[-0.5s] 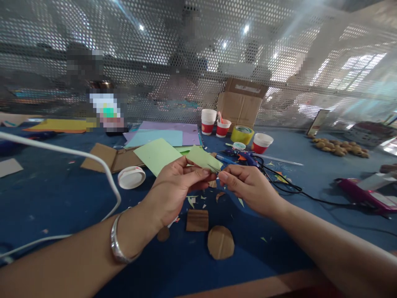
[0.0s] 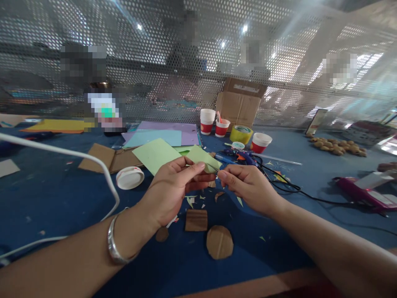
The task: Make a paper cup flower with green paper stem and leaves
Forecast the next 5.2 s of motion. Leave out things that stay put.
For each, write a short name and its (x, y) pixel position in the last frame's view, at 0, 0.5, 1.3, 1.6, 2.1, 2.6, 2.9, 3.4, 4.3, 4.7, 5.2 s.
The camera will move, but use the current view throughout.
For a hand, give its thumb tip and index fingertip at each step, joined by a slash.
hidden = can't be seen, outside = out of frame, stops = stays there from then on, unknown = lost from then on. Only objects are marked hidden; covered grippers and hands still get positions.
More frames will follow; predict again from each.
light green paper strip: (203, 159) (205, 160) (206, 161) (210, 165) (211, 168) (214, 170) (215, 171) (217, 172) (210, 174) (204, 176) (205, 177)
left hand: (207, 162)/(200, 168) (210, 166)/(205, 171) (207, 164)/(205, 168) (214, 169)/(212, 170) (217, 171)/(215, 174) (221, 173)/(216, 177) (218, 170)/(214, 175) (221, 171)/(216, 179) (222, 178)/(215, 187) (196, 184)/(192, 184) (193, 177)/(200, 177)
right hand: (216, 173)/(224, 189) (217, 172)/(225, 189) (217, 172)/(229, 188) (216, 173)/(232, 188) (216, 173)/(231, 189) (216, 174)/(231, 189) (217, 173)/(236, 188) (218, 173)/(234, 188) (217, 173)/(229, 190) (213, 176)/(224, 184) (212, 174)/(224, 183)

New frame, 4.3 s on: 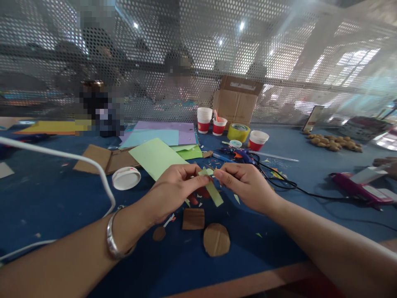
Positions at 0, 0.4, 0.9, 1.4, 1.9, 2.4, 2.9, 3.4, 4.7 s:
small thread snips: (213, 171) (218, 170) (217, 170) (227, 157) (229, 158) (232, 158) (228, 161) (221, 162) (214, 166)
light green paper strip: (205, 172) (200, 175) (201, 176) (210, 168) (210, 163) (209, 159) (209, 173) (197, 166) (198, 168)
left hand: (217, 176)/(210, 185) (193, 183)/(189, 183) (190, 176)/(197, 176) (204, 170)/(204, 170) (201, 168)/(212, 164) (199, 167)/(209, 162) (212, 172)/(208, 167) (208, 167)/(198, 163) (209, 169)/(202, 167)
right hand: (212, 171)/(225, 188) (209, 174)/(220, 182) (207, 173)/(220, 182) (218, 159)/(221, 164) (217, 161)/(220, 166) (217, 161)/(219, 164) (213, 170)/(216, 169) (219, 160)/(220, 172) (212, 171)/(217, 183)

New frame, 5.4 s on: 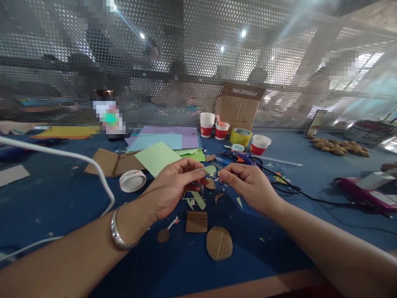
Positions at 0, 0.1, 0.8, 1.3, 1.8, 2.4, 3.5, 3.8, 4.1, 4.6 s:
light green paper strip: (208, 171) (207, 169) (205, 174) (206, 179) (214, 183) (215, 184) (217, 185) (209, 173) (210, 176) (210, 178)
left hand: (211, 170)/(202, 170) (211, 171)/(202, 171) (213, 171)/(203, 173) (216, 174)/(206, 174) (221, 175)/(209, 179) (218, 178)/(209, 180) (222, 179)/(211, 181) (218, 172)/(210, 176) (218, 173)/(214, 175) (219, 173)/(215, 176)
right hand: (217, 171)/(222, 185) (218, 170)/(222, 183) (217, 173)/(220, 182) (215, 174)/(217, 183) (215, 178)/(221, 185) (212, 180)/(219, 186) (214, 177)/(221, 188) (217, 173)/(225, 185) (217, 177)/(224, 188) (217, 178)/(225, 189)

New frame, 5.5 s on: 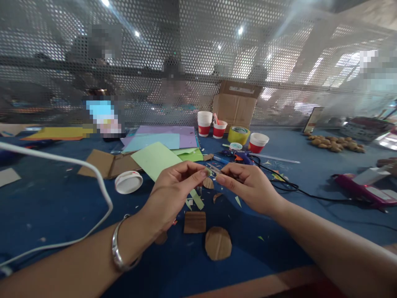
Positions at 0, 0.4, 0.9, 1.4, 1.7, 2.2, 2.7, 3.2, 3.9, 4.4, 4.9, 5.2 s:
small thread snips: (216, 170) (217, 170) (216, 171) (216, 170) (220, 166) (224, 168) (216, 170) (214, 174) (214, 172) (218, 167) (222, 171) (223, 168)
light green paper strip: (208, 173) (209, 172) (209, 172) (210, 173) (212, 175) (207, 177) (198, 171) (196, 174) (198, 174) (198, 172) (201, 178) (204, 173)
left hand: (212, 171)/(209, 172) (211, 171)/(209, 172) (213, 171)/(210, 174) (212, 171)/(211, 174) (219, 178)/(209, 177) (222, 180)/(212, 178) (213, 175)/(207, 174) (216, 178)/(209, 176) (218, 180)/(208, 177) (216, 176)/(207, 178) (219, 182)/(212, 180) (213, 173)/(207, 170)

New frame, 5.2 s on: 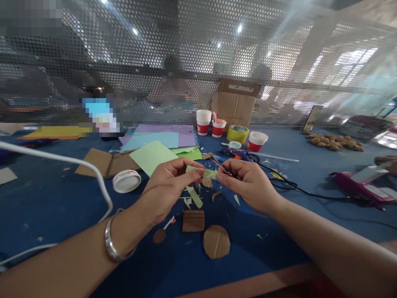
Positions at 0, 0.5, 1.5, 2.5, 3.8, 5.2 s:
small thread snips: (221, 166) (226, 172) (225, 177) (222, 176) (212, 171) (223, 175)
light green paper strip: (202, 171) (208, 176) (216, 203) stops
light green paper strip: (195, 196) (195, 196) (196, 191) (200, 171) (197, 170) (200, 173)
left hand: (211, 172)/(205, 168) (199, 168)/(196, 168) (192, 183)/(190, 183) (212, 171)/(203, 173) (210, 171)/(198, 172) (209, 177)/(205, 169)
right hand: (214, 177)/(222, 182) (218, 179)/(223, 184) (215, 182)/(231, 187) (210, 180)/(216, 187) (213, 175)/(223, 189) (208, 184)/(217, 188)

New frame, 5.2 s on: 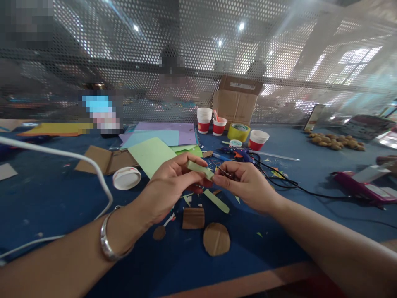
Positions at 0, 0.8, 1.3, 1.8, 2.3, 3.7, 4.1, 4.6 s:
small thread snips: (223, 172) (223, 165) (216, 171) (212, 170) (212, 169) (211, 168) (212, 168) (218, 162)
light green paper strip: (200, 170) (204, 180) (195, 162) stops
left hand: (210, 174)/(206, 166) (216, 187)/(211, 180) (208, 165)/(203, 164) (212, 166)/(207, 165) (213, 166)/(207, 166) (212, 166)/(205, 166) (211, 166)/(206, 167) (211, 162)/(205, 168)
right hand: (209, 181)/(217, 185) (215, 178)/(221, 182) (217, 166)/(215, 183) (211, 174)/(220, 186) (213, 170)/(222, 187) (211, 172)/(222, 186) (211, 173)/(223, 187) (216, 164)/(228, 180)

